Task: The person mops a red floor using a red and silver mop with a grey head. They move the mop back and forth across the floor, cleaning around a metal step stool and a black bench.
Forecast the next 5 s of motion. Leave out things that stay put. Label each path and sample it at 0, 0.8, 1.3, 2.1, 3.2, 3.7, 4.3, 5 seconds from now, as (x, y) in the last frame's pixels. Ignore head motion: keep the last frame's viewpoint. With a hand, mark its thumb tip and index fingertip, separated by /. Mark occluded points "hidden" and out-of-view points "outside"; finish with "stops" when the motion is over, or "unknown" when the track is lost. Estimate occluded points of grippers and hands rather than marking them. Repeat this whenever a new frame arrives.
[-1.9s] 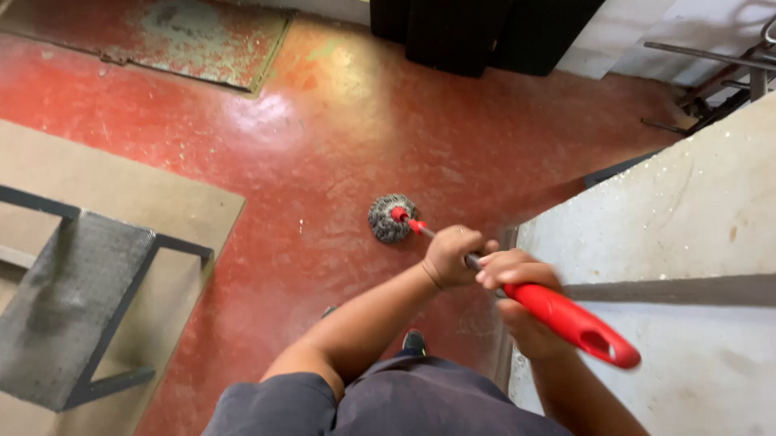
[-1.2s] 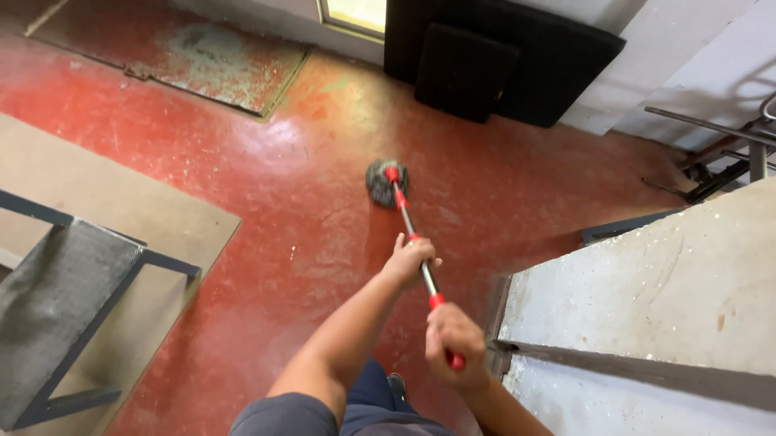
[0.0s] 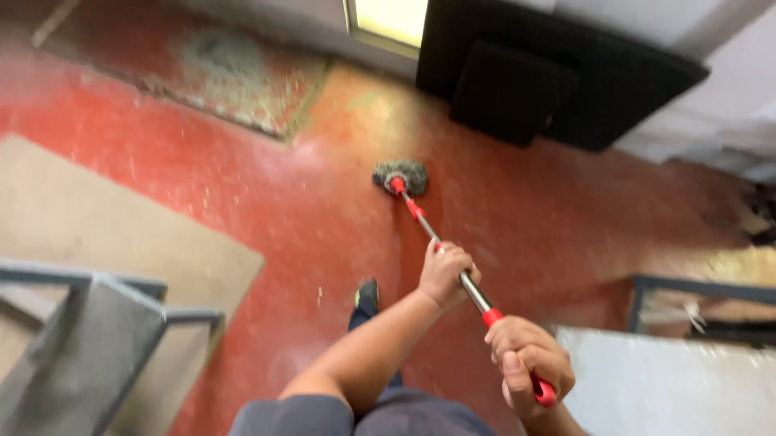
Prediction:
red and silver mop with grey head: (436, 242) (349, 80) (350, 80) (330, 83) (302, 64) (303, 59) (292, 55) (304, 94)
left hand: (472, 272)/(462, 274) (388, 154)/(382, 156) (388, 134)/(374, 143) (374, 145)/(363, 148) (351, 116)/(340, 131) (350, 119)/(333, 132) (334, 111)/(326, 116) (345, 150)/(337, 157)
right hand: (503, 354)/(504, 375) (349, 143)/(356, 161) (336, 123)/(339, 137) (315, 126)/(328, 142) (304, 111)/(316, 122) (280, 92)/(294, 105) (273, 86)/(286, 95) (290, 149)/(306, 157)

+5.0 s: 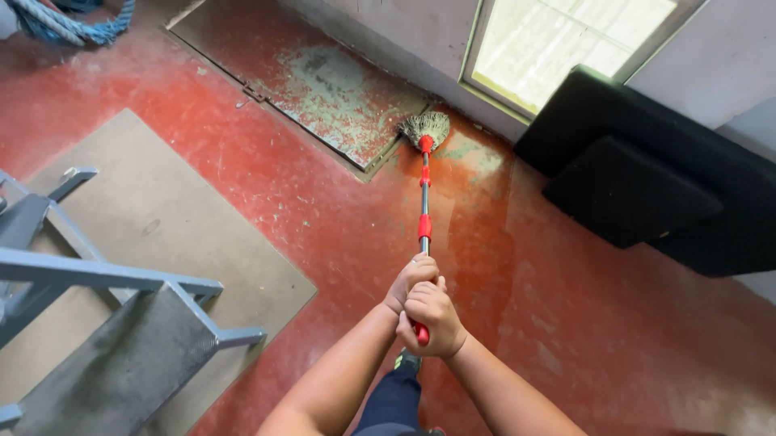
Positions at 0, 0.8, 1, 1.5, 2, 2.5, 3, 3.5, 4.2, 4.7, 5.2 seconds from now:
red and silver mop with grey head: (424, 223) (454, 350) (461, 419) (449, 424) outside (487, 365) (488, 329) (461, 235) (479, 236) (498, 238) (501, 279)
left hand: (446, 280)/(434, 285) (472, 368)/(470, 390) outside outside outside (509, 419)/(485, 421) (502, 387)/(488, 399) (464, 301)/(458, 308) (500, 321)/(469, 319) (495, 311)/(481, 306) (499, 343)/(489, 339)
right hand: (402, 312)/(417, 324) outside outside outside outside outside outside (421, 331)/(436, 347) (451, 310)/(446, 338) (463, 305)/(464, 311) (467, 350)/(463, 361)

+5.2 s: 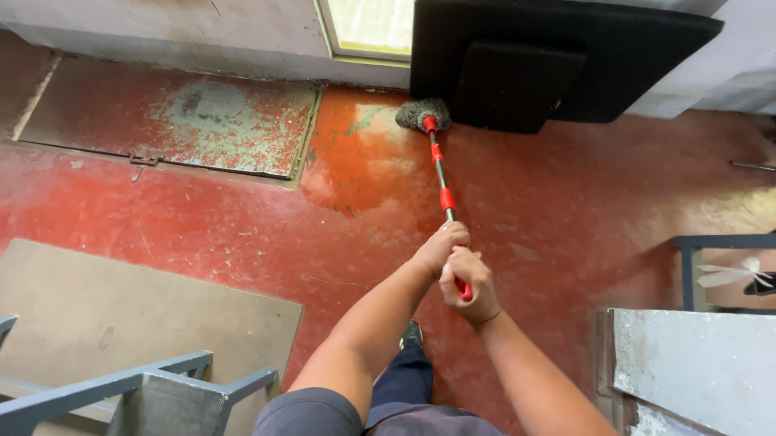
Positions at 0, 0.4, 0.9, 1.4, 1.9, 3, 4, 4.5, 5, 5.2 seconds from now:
red and silver mop with grey head: (446, 196) (473, 340) (443, 307) (457, 328) (467, 270) (484, 274) (542, 357) (544, 294) (587, 426) (582, 356)
left hand: (475, 249)/(466, 250) (536, 396)/(513, 410) (473, 345)/(461, 355) (495, 375)/(477, 385) (506, 330)/(489, 335) (506, 321)/(487, 317) (570, 426)/(544, 429) (543, 344)/(543, 345) outside (567, 395)/(560, 395)
right hand: (447, 265)/(450, 276) outside (458, 434)/outside outside (469, 375)/(478, 391) (473, 362)/(486, 381) outside (532, 394)/(537, 406) outside outside

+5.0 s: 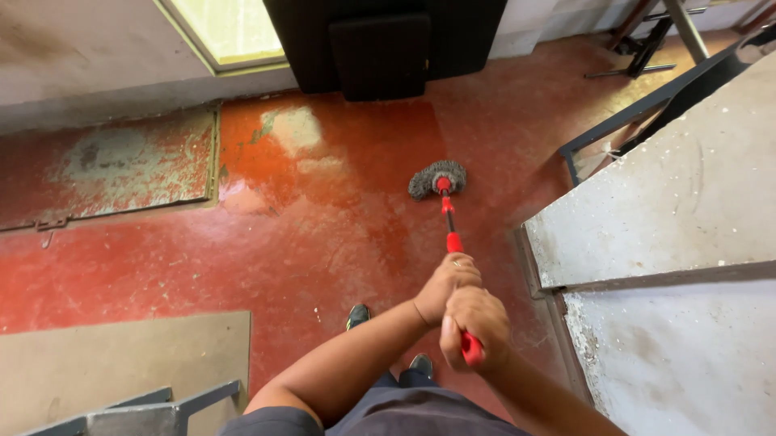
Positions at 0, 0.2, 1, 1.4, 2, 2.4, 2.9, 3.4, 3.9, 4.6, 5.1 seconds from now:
red and silver mop with grey head: (453, 241) (465, 216) (469, 144) (470, 85) (484, 73) (507, 115) (560, 147) (548, 127) (537, 70) outside (530, 62)
left hand: (485, 283)/(477, 293) (480, 266)/(475, 268) (484, 193)/(483, 196) (506, 156)/(491, 158) (513, 132)/(490, 139) (518, 164)/(512, 178) (593, 207)/(558, 221) (562, 189)/(543, 198) (554, 133)/(539, 140) (563, 57)/(542, 65) (522, 121)/(523, 120)
right hand: (451, 313)/(456, 325) (450, 284)/(457, 299) (465, 180)/(472, 190) (490, 113)/(493, 130) (486, 97)/(489, 114) (506, 157)/(509, 166) (576, 198)/(589, 217) (541, 181)/(553, 203) (538, 102)/(542, 125) (550, 7)/(550, 30) (502, 109)/(508, 121)

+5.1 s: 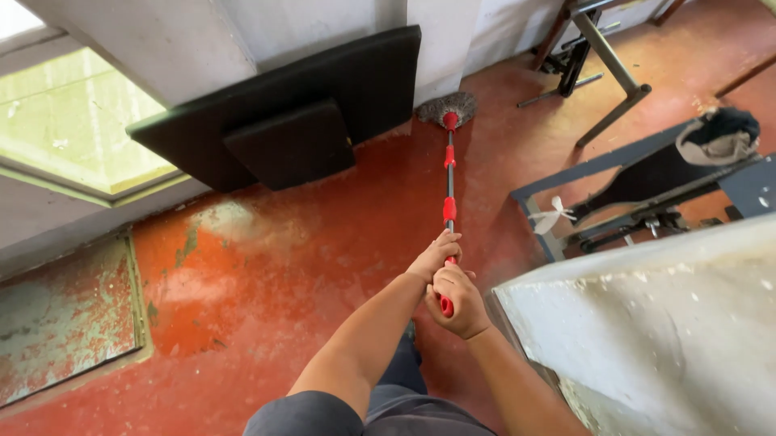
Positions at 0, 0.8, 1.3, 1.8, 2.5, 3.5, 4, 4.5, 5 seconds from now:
red and silver mop with grey head: (449, 208) outside outside outside outside outside outside outside outside
left hand: (458, 265)/(458, 266) outside outside outside outside outside outside (501, 434)/outside outside
right hand: (428, 286)/(439, 296) outside outside outside outside outside outside outside outside

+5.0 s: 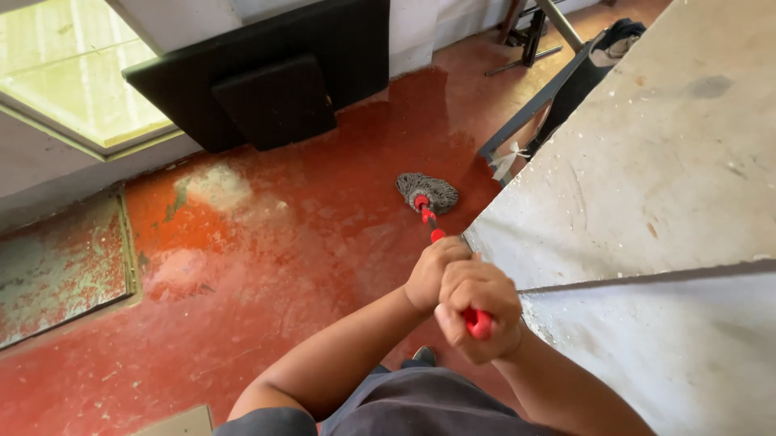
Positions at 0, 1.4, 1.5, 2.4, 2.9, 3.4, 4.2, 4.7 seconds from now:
red and silver mop with grey head: (438, 236) (449, 153) (451, 144) (460, 116) (466, 101) (457, 71) (454, 16) (450, 60)
left hand: (474, 259)/(467, 270) (473, 211)/(470, 216) (476, 206)/(465, 209) (484, 162)/(482, 172) (501, 157)/(481, 169) (470, 127)/(468, 132) (444, 114)/(431, 85) (456, 131)/(454, 102)
right hand: (436, 302)/(458, 318) (444, 204)/(450, 221) (448, 184)/(451, 202) (461, 175)/(463, 171) (474, 145)/(478, 158) (451, 97)/(460, 113) (457, 46)/(464, 59) (439, 90)/(448, 108)

